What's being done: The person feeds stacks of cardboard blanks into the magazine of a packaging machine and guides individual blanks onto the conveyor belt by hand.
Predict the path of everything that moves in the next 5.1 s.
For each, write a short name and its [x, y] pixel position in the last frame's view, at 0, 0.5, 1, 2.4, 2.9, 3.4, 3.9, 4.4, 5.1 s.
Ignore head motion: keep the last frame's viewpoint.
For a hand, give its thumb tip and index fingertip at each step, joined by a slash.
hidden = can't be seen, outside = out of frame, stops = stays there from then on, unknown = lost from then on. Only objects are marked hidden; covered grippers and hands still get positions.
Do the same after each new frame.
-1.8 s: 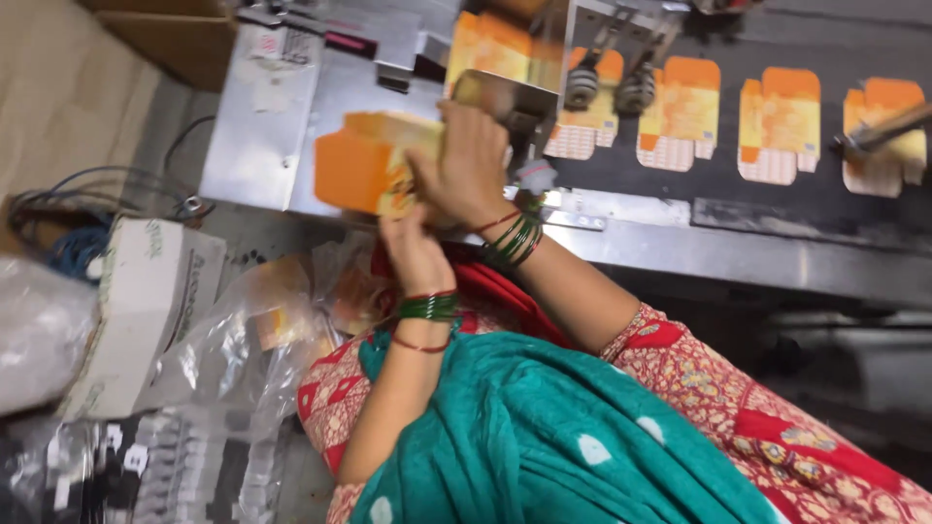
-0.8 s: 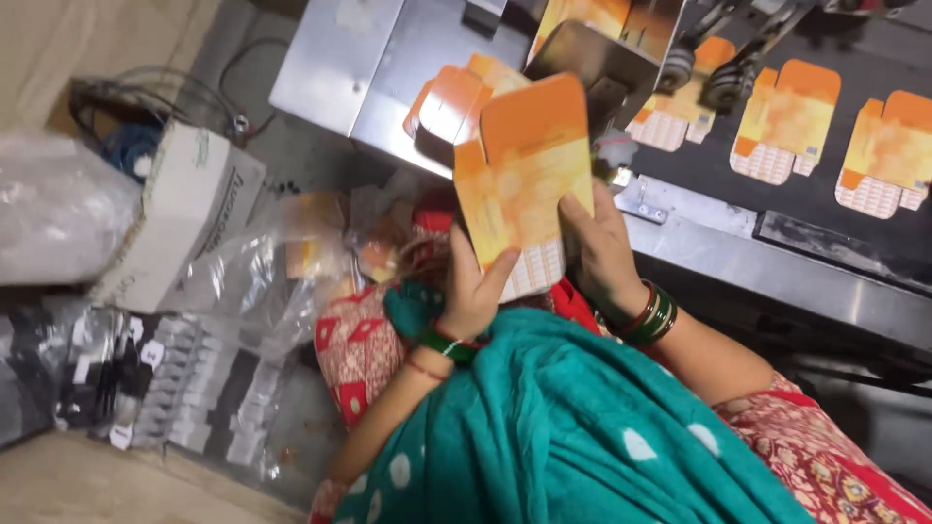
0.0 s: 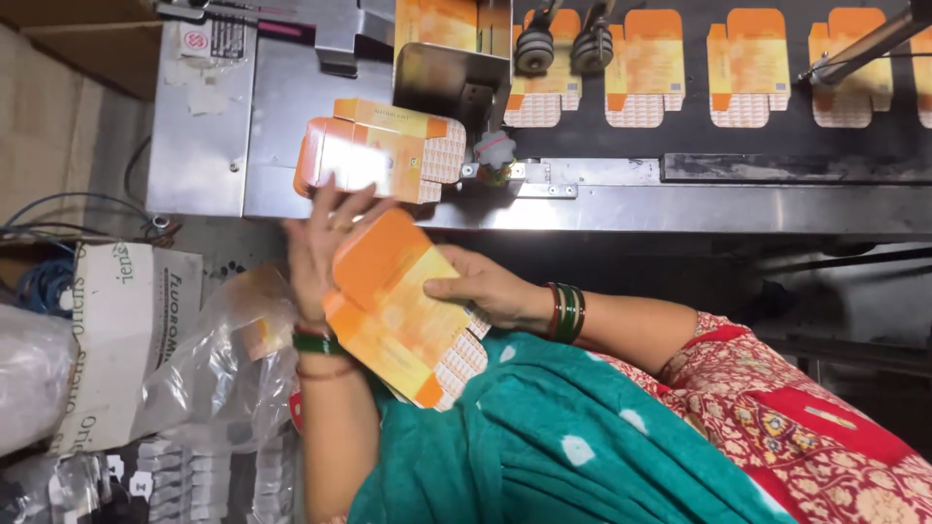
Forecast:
stack of orange carton blanks: [408, 309] [441, 178] outside [445, 51] [454, 50] stops
stack of orange carton blanks: [382, 151] [382, 151] [382, 151] [382, 151] [382, 151] [382, 151] [411, 198] [386, 175] [393, 174]
left hand: [318, 243]/[372, 200] [416, 222]/[389, 195] outside [413, 26]/[402, 71] [428, 25]/[411, 56] [348, 215]/[325, 201] [450, 206]/[411, 170] [375, 200]/[332, 180] [397, 226]/[381, 216]
right hand: [430, 285]/[404, 261] [550, 201]/[559, 149] [599, 188]/[617, 166] [592, 188]/[611, 166] [592, 187]/[607, 168] [602, 177]/[613, 161] [512, 240]/[519, 219] [431, 275]/[413, 231] [551, 224]/[553, 210]

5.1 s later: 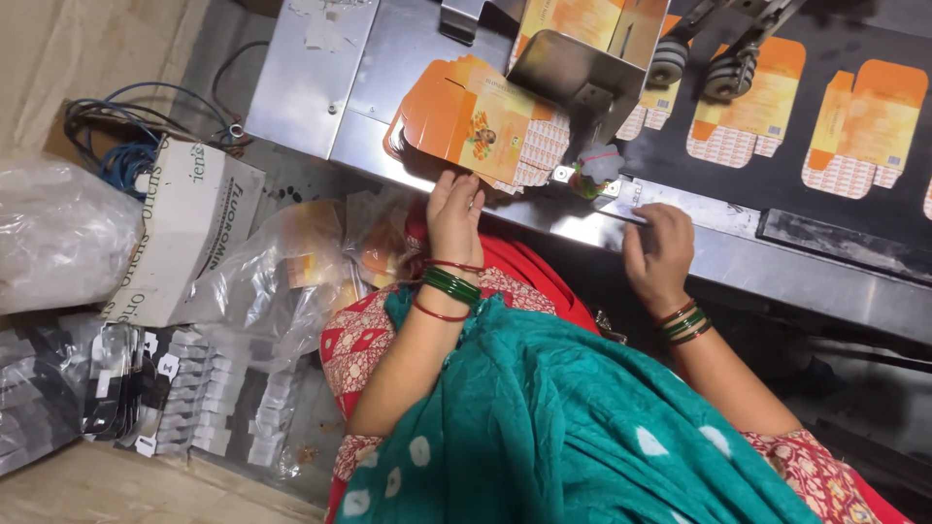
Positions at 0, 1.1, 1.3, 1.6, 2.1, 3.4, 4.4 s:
stack of orange carton blanks: [481, 128] [486, 252] [514, 263] [545, 282] [523, 255] [454, 304] [569, 217]
left hand: [469, 183]/[453, 168] [478, 282]/[442, 237] [508, 293]/[477, 247] [470, 318]/[494, 252] [473, 290]/[456, 222] [446, 212]/[486, 189] [554, 255]/[531, 227]
right hand: [628, 228]/[636, 214] [567, 283]/[579, 230] [555, 294]/[563, 242] [562, 298]/[561, 275] [585, 281]/[601, 219] [515, 294]/[485, 277] [609, 246]/[633, 201]

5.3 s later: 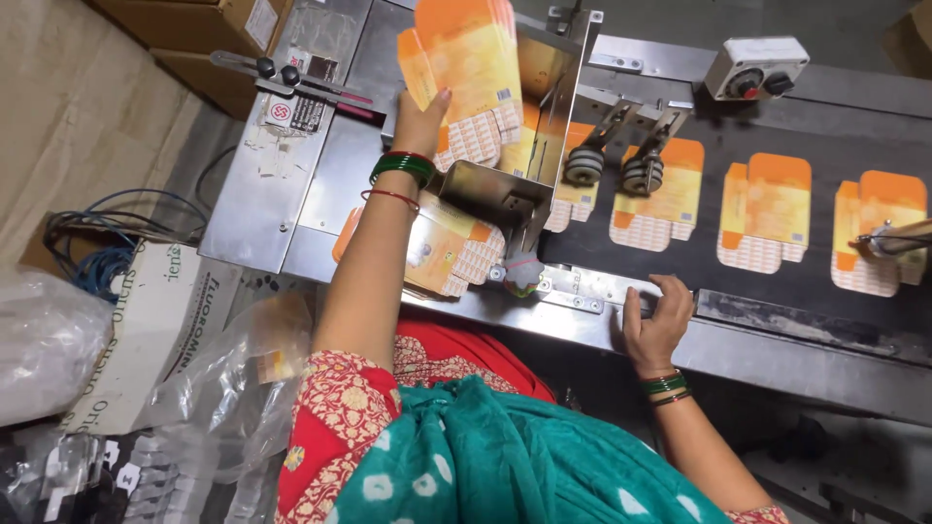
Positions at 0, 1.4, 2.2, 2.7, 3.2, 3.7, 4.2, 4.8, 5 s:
stack of orange carton blanks: [463, 76] [510, 128] stops
stack of orange carton blanks: [437, 247] [437, 247] [401, 250] [415, 249] [394, 280] [416, 361] [433, 364] [421, 381] [463, 305]
left hand: [443, 92]/[425, 89] [396, 158]/[399, 141] [415, 318]/[412, 292] [407, 306]/[416, 282] [369, 331]/[397, 294] [386, 370]/[390, 328] [337, 380]/[332, 318] [308, 341]/[376, 306] [403, 362]/[424, 324]
right hand: [631, 291]/[653, 277] [644, 289]/[660, 278] [422, 237]/[430, 203] [431, 237]/[444, 222] [416, 279]/[417, 251] [454, 372]/[435, 361] [446, 361]/[437, 329] [456, 373]/[441, 340] [500, 326]/[495, 290]

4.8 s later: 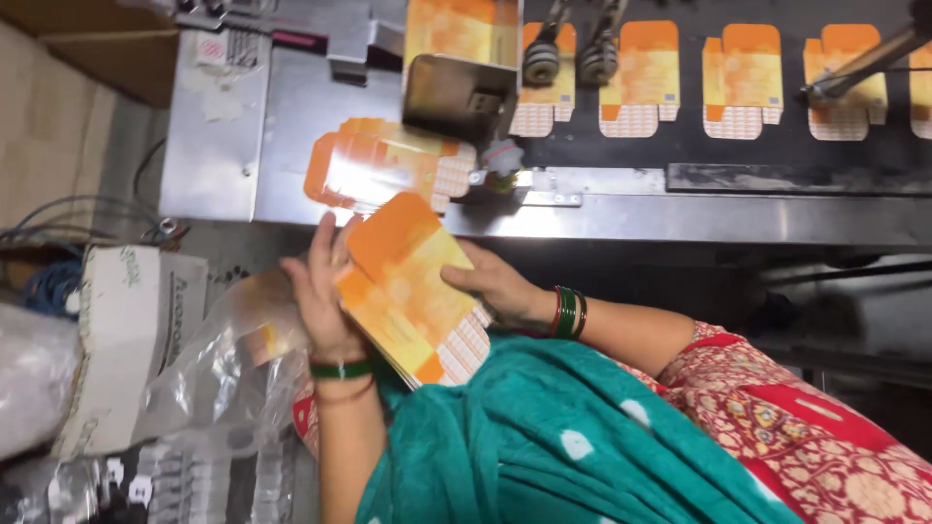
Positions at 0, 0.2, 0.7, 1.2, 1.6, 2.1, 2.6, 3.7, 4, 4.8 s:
stack of orange carton blanks: [414, 291] [439, 208] [358, 154] outside [424, 37] [443, 39] [444, 28] [444, 28] [444, 28] hidden
stack of orange carton blanks: [386, 166] [386, 166] [386, 166] [386, 166] [386, 166] [386, 166] [386, 166] [381, 240] [388, 254] [403, 267]
left hand: [291, 265]/[352, 224] [392, 270]/[404, 237] [365, 217]/[351, 187] [357, 7]/outside [386, 56]/[355, 49] [374, 19]/[391, 40] [368, 86]/[358, 71] [375, 262]/[425, 249] [389, 263]/[433, 255] [422, 298]/[310, 291]
right hand: [446, 273]/[425, 252] [480, 215]/[468, 186] [576, 190]/[591, 166] [576, 212]/[592, 189] [570, 209]/[580, 192] [568, 212]/[578, 196] [576, 202]/[584, 191] [338, 234]/[343, 193] [352, 257]/[350, 210] [444, 270]/[434, 228]

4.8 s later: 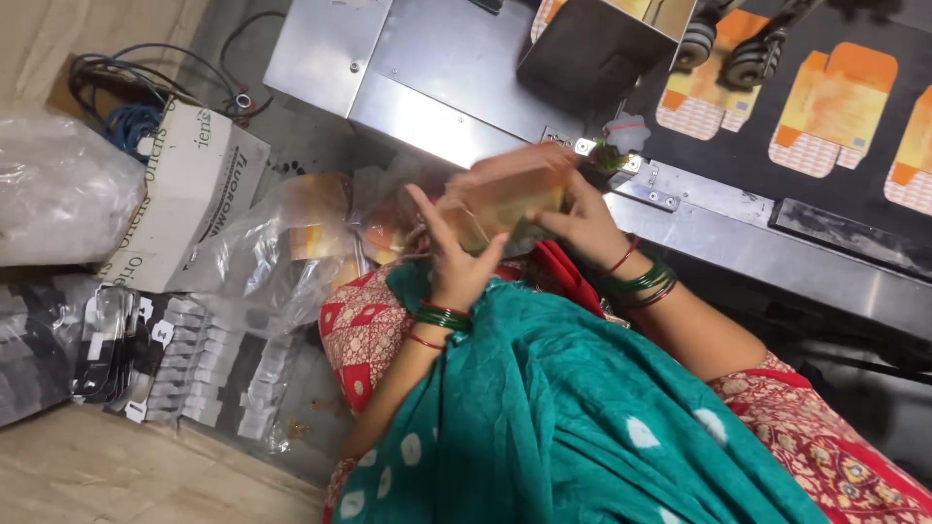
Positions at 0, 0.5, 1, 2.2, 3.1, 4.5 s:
stack of orange carton blanks: [507, 196] [514, 220] [506, 195] [492, 254] outside outside
left hand: [501, 237]/[407, 189] [498, 242]/[469, 206] [496, 246]/[480, 213] [437, 192]/[485, 166] outside outside
right hand: [532, 218]/[535, 174] [528, 231]/[539, 192] [532, 219]/[538, 195] [533, 231]/[511, 217] [743, 197]/[768, 186] [731, 201]/[753, 191]

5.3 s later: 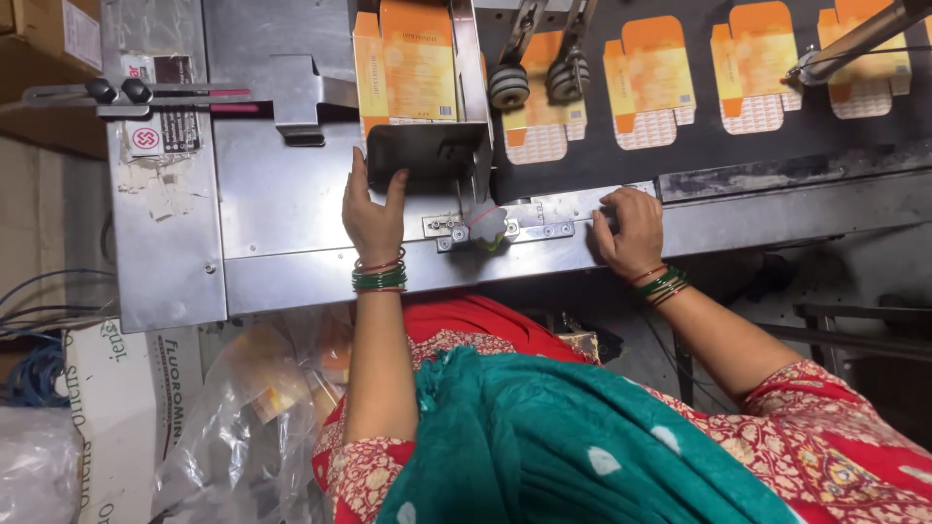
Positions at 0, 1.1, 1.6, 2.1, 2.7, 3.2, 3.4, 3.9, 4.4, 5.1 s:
left hand: [404, 172]/[354, 147] [413, 173]/[347, 141] [411, 174]/[363, 142] [413, 177]/[358, 141] [412, 175]/[374, 142] [413, 176]/[375, 141] [417, 174]/[370, 138] [420, 183]/[374, 140] [415, 179]/[380, 142] [413, 174]/[364, 139]
right hand: [595, 213]/[606, 200] [585, 229]/[594, 212] stops

